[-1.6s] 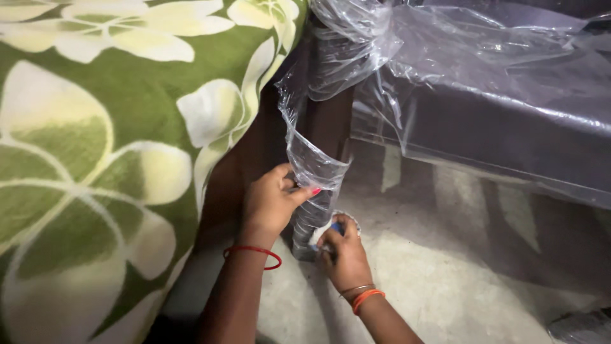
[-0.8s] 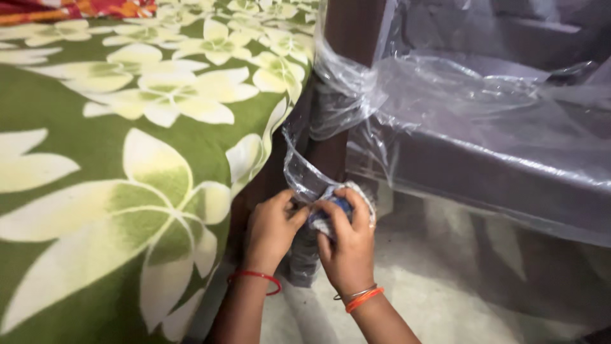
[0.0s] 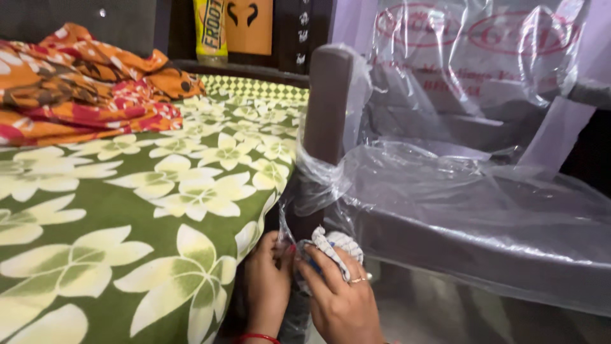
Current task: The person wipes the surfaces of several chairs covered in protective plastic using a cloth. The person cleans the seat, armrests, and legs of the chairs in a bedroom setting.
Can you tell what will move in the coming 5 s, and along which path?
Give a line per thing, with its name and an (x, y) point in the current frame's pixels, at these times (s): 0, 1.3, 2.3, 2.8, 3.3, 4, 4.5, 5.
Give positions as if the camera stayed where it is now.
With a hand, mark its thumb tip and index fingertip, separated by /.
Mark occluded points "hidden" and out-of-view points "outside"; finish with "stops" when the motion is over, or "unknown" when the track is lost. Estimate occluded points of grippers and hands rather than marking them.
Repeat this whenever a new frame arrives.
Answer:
white and blue cloth: (334, 250) (370, 212) (397, 207) (401, 214) (383, 235) (405, 210) (457, 216) (376, 197)
left hand: (291, 247)/(283, 240) (363, 170)/(358, 164) (400, 207)/(382, 200) (400, 211)/(381, 196) (383, 228)/(362, 213) (394, 210)/(386, 201) (362, 197)/(360, 193) (357, 198)/(348, 190)
right hand: (317, 287)/(302, 257) (352, 246)/(351, 208) (421, 220)/(434, 168) outside outside (419, 197)/(423, 186) (455, 221)/(466, 217) (374, 203)/(368, 194)

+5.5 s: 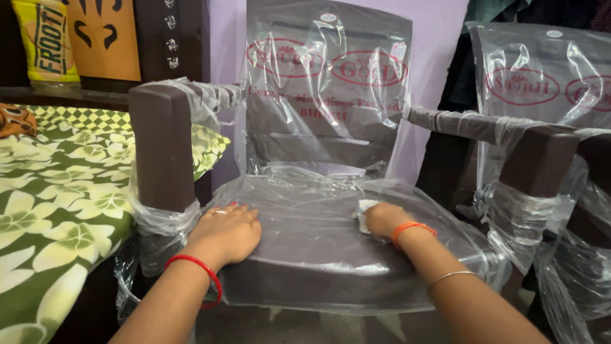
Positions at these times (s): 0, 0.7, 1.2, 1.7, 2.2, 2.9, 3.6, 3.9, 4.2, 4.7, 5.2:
white and blue cloth: (368, 216) (284, 216) (365, 229) (290, 268) (252, 246) (311, 269) (429, 272) (337, 234) (313, 250) (374, 235) (353, 234)
left hand: (253, 222)/(252, 210) (254, 223)/(252, 212) (256, 222)/(257, 213) (278, 188)/(285, 209) (255, 180)/(276, 205) (278, 232)/(274, 218) (283, 244)/(277, 224) (280, 241)/(274, 222) (273, 237)/(271, 220) stops
right hand: (366, 221)/(367, 222) (262, 252)/(266, 232) (368, 249)/(361, 230) (315, 311)/(292, 277) (247, 303)/(214, 269) (345, 316)/(310, 293) (459, 316)/(425, 277) (353, 262)/(335, 226) (309, 244)/(299, 228) (375, 224)/(365, 226) (352, 224)/(342, 218)

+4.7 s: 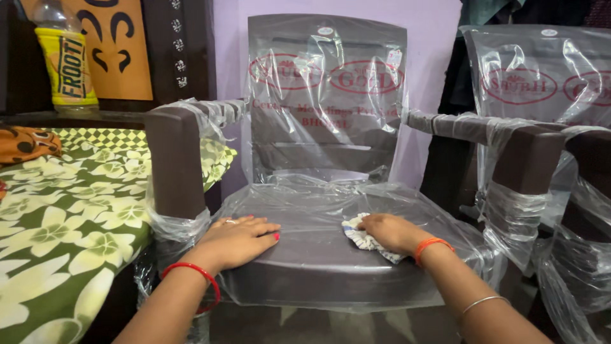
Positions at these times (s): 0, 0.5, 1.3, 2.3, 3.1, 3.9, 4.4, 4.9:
white and blue cloth: (370, 236) (349, 236) (375, 220) (330, 246) (287, 263) (368, 264) (442, 264) (504, 162)
left hand: (272, 241)/(274, 227) (272, 240)/(272, 226) (269, 238)/(266, 223) (268, 240)/(268, 225) (269, 224)/(264, 224) (272, 235)/(261, 224) (268, 246)/(259, 229) (336, 232)/(329, 207)
right hand: (370, 225)/(361, 228) (347, 226)/(338, 221) (372, 226)/(359, 218) (341, 249)/(323, 233) (277, 309)/(269, 257) (387, 304)/(358, 284) (460, 315)/(433, 281) (483, 215)/(473, 180)

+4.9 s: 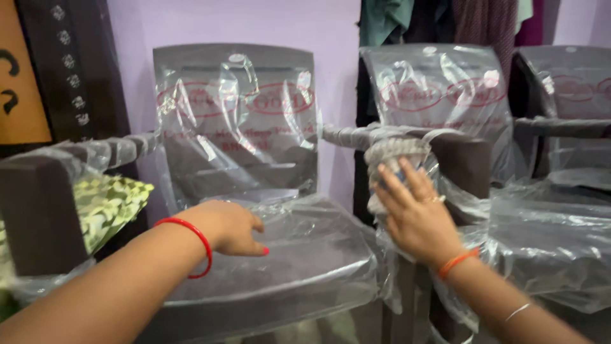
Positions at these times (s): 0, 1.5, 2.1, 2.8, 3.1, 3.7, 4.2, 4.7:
white and blue cloth: (397, 167) (404, 230) (408, 317) outside outside outside outside outside
left hand: (260, 256)/(257, 231) (370, 290)/(361, 241) (390, 295)/(376, 241) (413, 334)/(437, 310) (421, 330)/(424, 317) (415, 339)/(413, 329) (412, 339)/(408, 332) (411, 340)/(407, 333)
right hand: (389, 216)/(376, 186) (390, 253)/(410, 229) (397, 319)/(416, 299) outside outside outside outside outside

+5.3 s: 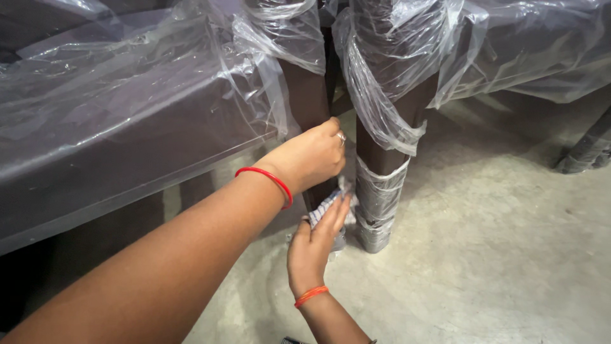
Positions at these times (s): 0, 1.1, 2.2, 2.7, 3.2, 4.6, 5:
white and blue cloth: (332, 207) outside hidden hidden hidden hidden hidden
right hand: (306, 222)/(341, 198) (418, 27)/outside unknown

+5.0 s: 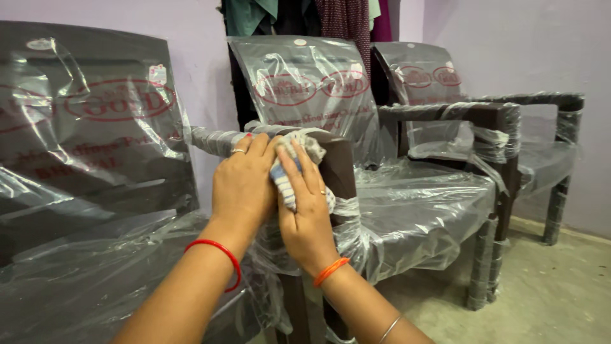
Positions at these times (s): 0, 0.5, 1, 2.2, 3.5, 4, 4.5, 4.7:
white and blue cloth: (296, 170) (298, 197) (309, 147) (281, 183) (305, 231) (285, 270) (290, 285) (279, 273)
left hand: (276, 163)/(277, 138) (280, 152)/(279, 133) (275, 154)/(272, 133) (244, 153)/(258, 136) (256, 193)/(246, 187) (250, 216)/(237, 181) (261, 238)/(251, 190) (259, 246)/(250, 196)
right hand: (285, 190)/(283, 150) (285, 207)/(294, 186) (323, 180)/(302, 154) (282, 227)/(261, 199) (300, 255)/(305, 231) (284, 290)/(283, 265) (278, 315)/(288, 279) (285, 316)/(281, 280)

